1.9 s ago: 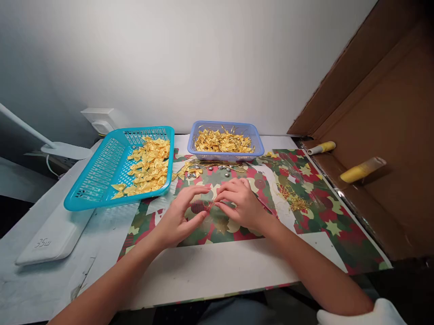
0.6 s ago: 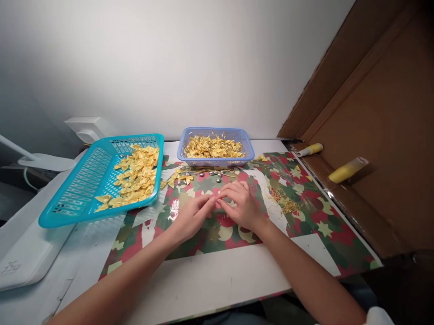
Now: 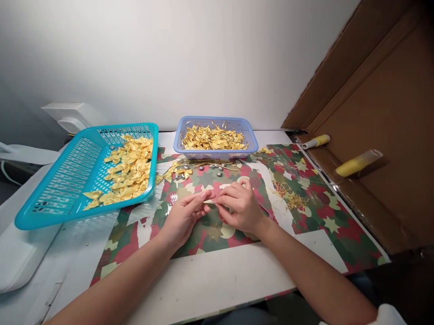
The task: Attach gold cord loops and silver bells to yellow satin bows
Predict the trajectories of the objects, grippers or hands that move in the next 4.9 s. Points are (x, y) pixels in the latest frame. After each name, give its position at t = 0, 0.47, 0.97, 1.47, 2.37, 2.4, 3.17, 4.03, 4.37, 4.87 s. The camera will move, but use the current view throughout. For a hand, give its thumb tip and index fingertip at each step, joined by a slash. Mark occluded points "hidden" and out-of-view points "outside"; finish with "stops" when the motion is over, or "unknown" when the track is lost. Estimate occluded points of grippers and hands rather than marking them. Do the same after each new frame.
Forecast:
thin gold cord: (210, 201) (214, 205) (211, 203) (211, 205) (211, 204) (210, 204) (209, 211) (205, 207) (206, 207) (210, 209)
left hand: (209, 194)/(212, 195) (215, 208)/(215, 215) (213, 204)/(212, 212) (208, 203)/(205, 215) (204, 205)/(201, 215) (204, 205)/(201, 215) (199, 200)/(207, 200) (197, 192)/(203, 191) (199, 193)/(204, 194) (205, 200)/(196, 214)
right hand: (219, 201)/(216, 207) (219, 200)/(216, 206) (213, 206)/(215, 209) (215, 204)/(218, 209) (218, 200)/(221, 204) (218, 201)/(221, 204) (218, 214)/(222, 216) (210, 212)/(215, 220) (212, 214)/(216, 219) (215, 215)/(216, 217)

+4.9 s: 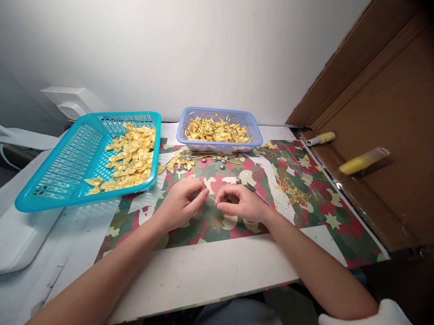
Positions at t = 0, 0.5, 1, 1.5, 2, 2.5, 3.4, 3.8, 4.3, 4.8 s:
left hand: (208, 190)/(199, 204) (205, 186)/(196, 201) (205, 187)/(197, 202) (205, 186)/(197, 201) (205, 186)/(197, 201) (206, 187)/(197, 201) (202, 186)/(192, 198) (200, 191)/(191, 202) (219, 199)/(222, 208) (217, 195)/(212, 209)
right hand: (218, 206)/(218, 208) (224, 205)/(219, 208) (217, 207)/(217, 197) (211, 207)/(211, 196) (208, 204)/(205, 197) (217, 199)/(216, 205) (224, 197)/(228, 206) (233, 190)/(234, 198) (224, 199)/(221, 203) (247, 179)/(251, 182)

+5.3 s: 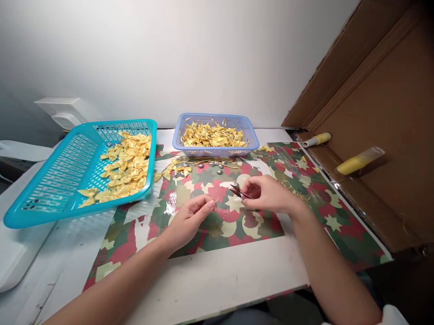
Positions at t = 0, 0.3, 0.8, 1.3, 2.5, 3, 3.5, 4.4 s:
pink thread snips: (244, 194) (230, 205) stops
right hand: (245, 204)/(246, 199) (230, 217)/(232, 210) (232, 215)/(232, 208) stops

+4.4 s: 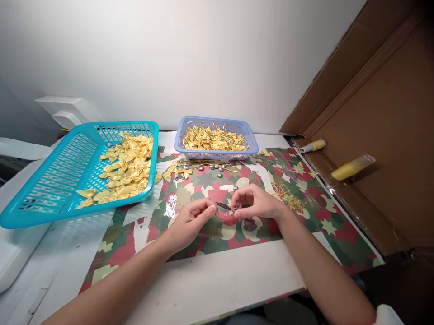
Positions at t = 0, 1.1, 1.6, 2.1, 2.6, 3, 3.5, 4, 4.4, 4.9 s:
thin gold cord: (218, 207) (215, 205) (219, 213) (222, 220) (243, 203) (243, 200) (235, 197) (224, 190) (217, 196) (216, 198)
pink thread snips: (229, 209) (232, 195) (228, 198) stops
yellow satin bow: (184, 172) (184, 172) (184, 172) (184, 172) (184, 172) (184, 172) (196, 174) (213, 177) (211, 197) (212, 203)
left hand: (217, 206)/(212, 219) (212, 205)/(209, 219) (231, 245)/(226, 255) (249, 273)/(243, 271) (203, 212)/(209, 198) (136, 177)/(136, 171) (188, 175)/(187, 175) (213, 176)/(211, 179) (214, 192)/(210, 196) (214, 202)/(219, 195)
right hand: (234, 218)/(233, 211) (225, 194)/(227, 197) (203, 210)/(203, 216) (222, 192)/(223, 194) (241, 176)/(240, 178) (244, 178)/(242, 178) (235, 181)/(234, 182) (228, 186)/(227, 189) (217, 193)/(217, 194) (216, 198)/(216, 199)

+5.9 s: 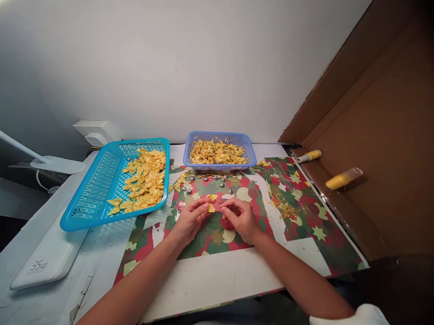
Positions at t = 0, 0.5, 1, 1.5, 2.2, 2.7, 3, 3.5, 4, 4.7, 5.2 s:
yellow satin bow: (211, 203) (208, 205) (211, 206) (213, 209) (215, 213) stops
left hand: (212, 204)/(210, 201) (212, 207)/(207, 206) (214, 208)/(211, 198) (214, 214)/(212, 199) (217, 217)/(214, 201) stops
right hand: (222, 207)/(220, 211) (223, 208)/(222, 211) (220, 212)/(219, 215) (222, 214)/(219, 217) (224, 214)/(219, 217) (221, 215)/(218, 220) (224, 214)/(220, 219) (224, 214)/(220, 219) stops

